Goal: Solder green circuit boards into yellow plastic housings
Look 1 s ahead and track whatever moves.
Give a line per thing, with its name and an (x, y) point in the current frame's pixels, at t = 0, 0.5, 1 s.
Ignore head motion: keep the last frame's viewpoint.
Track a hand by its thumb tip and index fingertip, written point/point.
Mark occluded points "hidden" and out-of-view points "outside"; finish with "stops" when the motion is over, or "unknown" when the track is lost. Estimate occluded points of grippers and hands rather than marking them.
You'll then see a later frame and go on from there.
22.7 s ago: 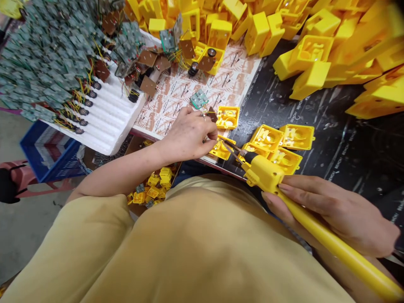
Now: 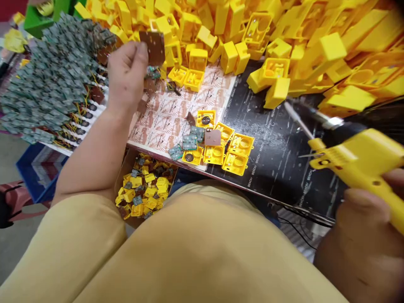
brown-backed green circuit board: (152, 47) (272, 159) (261, 163)
left hand: (160, 57)/(159, 78) (270, 144)/(267, 159) (256, 161)/(268, 142)

